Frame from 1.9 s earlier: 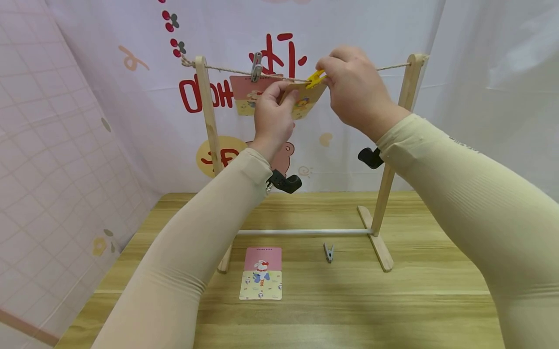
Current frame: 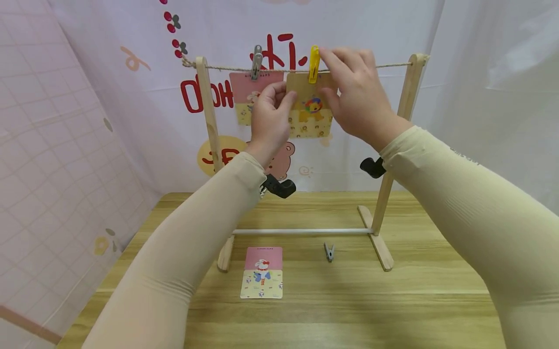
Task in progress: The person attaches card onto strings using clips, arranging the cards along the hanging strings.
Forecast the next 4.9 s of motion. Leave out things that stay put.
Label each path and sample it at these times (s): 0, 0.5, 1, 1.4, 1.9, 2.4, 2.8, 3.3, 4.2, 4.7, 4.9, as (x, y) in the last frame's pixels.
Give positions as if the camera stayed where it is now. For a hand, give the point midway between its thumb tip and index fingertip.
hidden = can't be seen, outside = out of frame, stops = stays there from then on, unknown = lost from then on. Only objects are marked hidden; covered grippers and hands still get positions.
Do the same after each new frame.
left hand: (295, 87) (290, 101) (284, 122) (279, 142) (279, 172) (276, 198) (273, 215) (272, 231) (269, 256) (266, 260) (264, 263)
right hand: (319, 67) (326, 89) (334, 111) (333, 131) (335, 154) (335, 185) (333, 208) (331, 229) (332, 248) (333, 252) (332, 253)

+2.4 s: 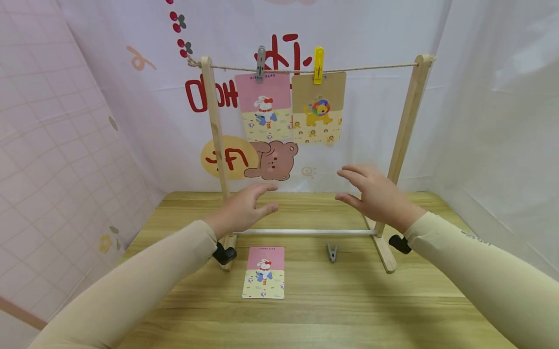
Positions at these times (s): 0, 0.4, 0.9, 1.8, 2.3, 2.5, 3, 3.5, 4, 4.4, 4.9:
left hand: (279, 198) (276, 215) (275, 231) (271, 256) (268, 260) (267, 263) (265, 264) (264, 265) (264, 265) (265, 264) (269, 256)
right hand: (339, 186) (336, 209) (334, 230) (335, 250) (336, 253) (335, 254) stops

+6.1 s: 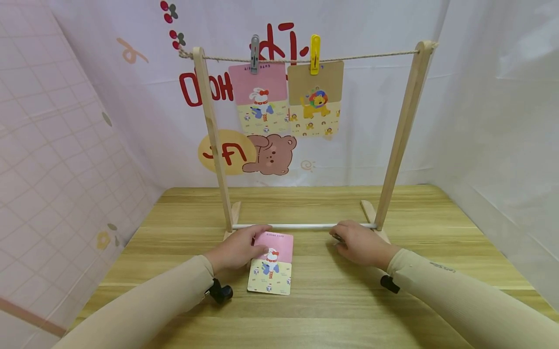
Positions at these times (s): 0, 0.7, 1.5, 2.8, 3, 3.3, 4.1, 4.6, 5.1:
pink rabbit card: (272, 263) (278, 254) (279, 237) (286, 208) (289, 202) (293, 193) (313, 168) (324, 157) (335, 151)
gray clothespin: (336, 237) (332, 234) (331, 229) (336, 206) (339, 200) (344, 193) (357, 174) (362, 164) (370, 155)
left hand: (271, 239) (271, 238) (274, 227) (280, 205) (283, 199) (286, 193) (298, 170) (310, 158) (325, 150)
right hand: (336, 242) (331, 238) (335, 232) (344, 210) (348, 204) (354, 197) (367, 176) (373, 167) (382, 157)

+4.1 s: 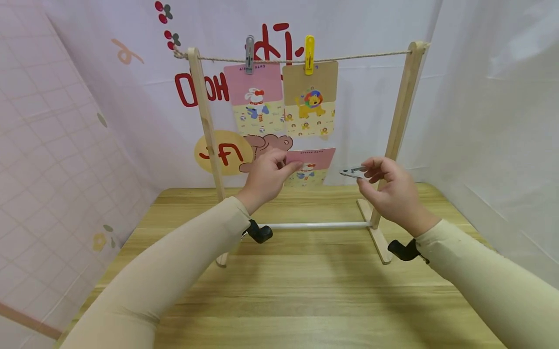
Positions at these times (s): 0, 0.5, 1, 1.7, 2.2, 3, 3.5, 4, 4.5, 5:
pink rabbit card: (308, 168) (320, 156) (330, 150) (339, 141) (345, 131) (354, 114) (356, 102) (359, 95) (359, 90) (359, 86)
gray clothespin: (352, 173) (357, 163) (364, 154) (372, 139) (379, 127) (382, 102) (384, 84) (386, 62) (386, 56) (384, 53)
left hand: (294, 169) (306, 158) (320, 149) (333, 139) (342, 127) (346, 111) (349, 99) (355, 85) (356, 80) (355, 78)
right hand: (363, 175) (368, 166) (377, 156) (387, 141) (395, 127) (398, 103) (398, 83) (403, 60) (401, 51) (397, 46)

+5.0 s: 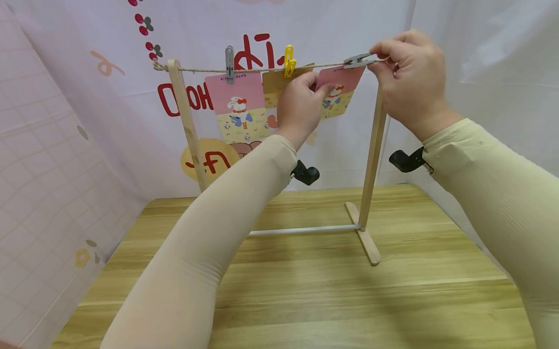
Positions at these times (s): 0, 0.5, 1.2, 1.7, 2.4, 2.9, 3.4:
gray clothespin: (358, 61) (354, 62) (351, 66) stops
right hand: (370, 55) (366, 55) (361, 59) (359, 62) (358, 65) (357, 66) (358, 61)

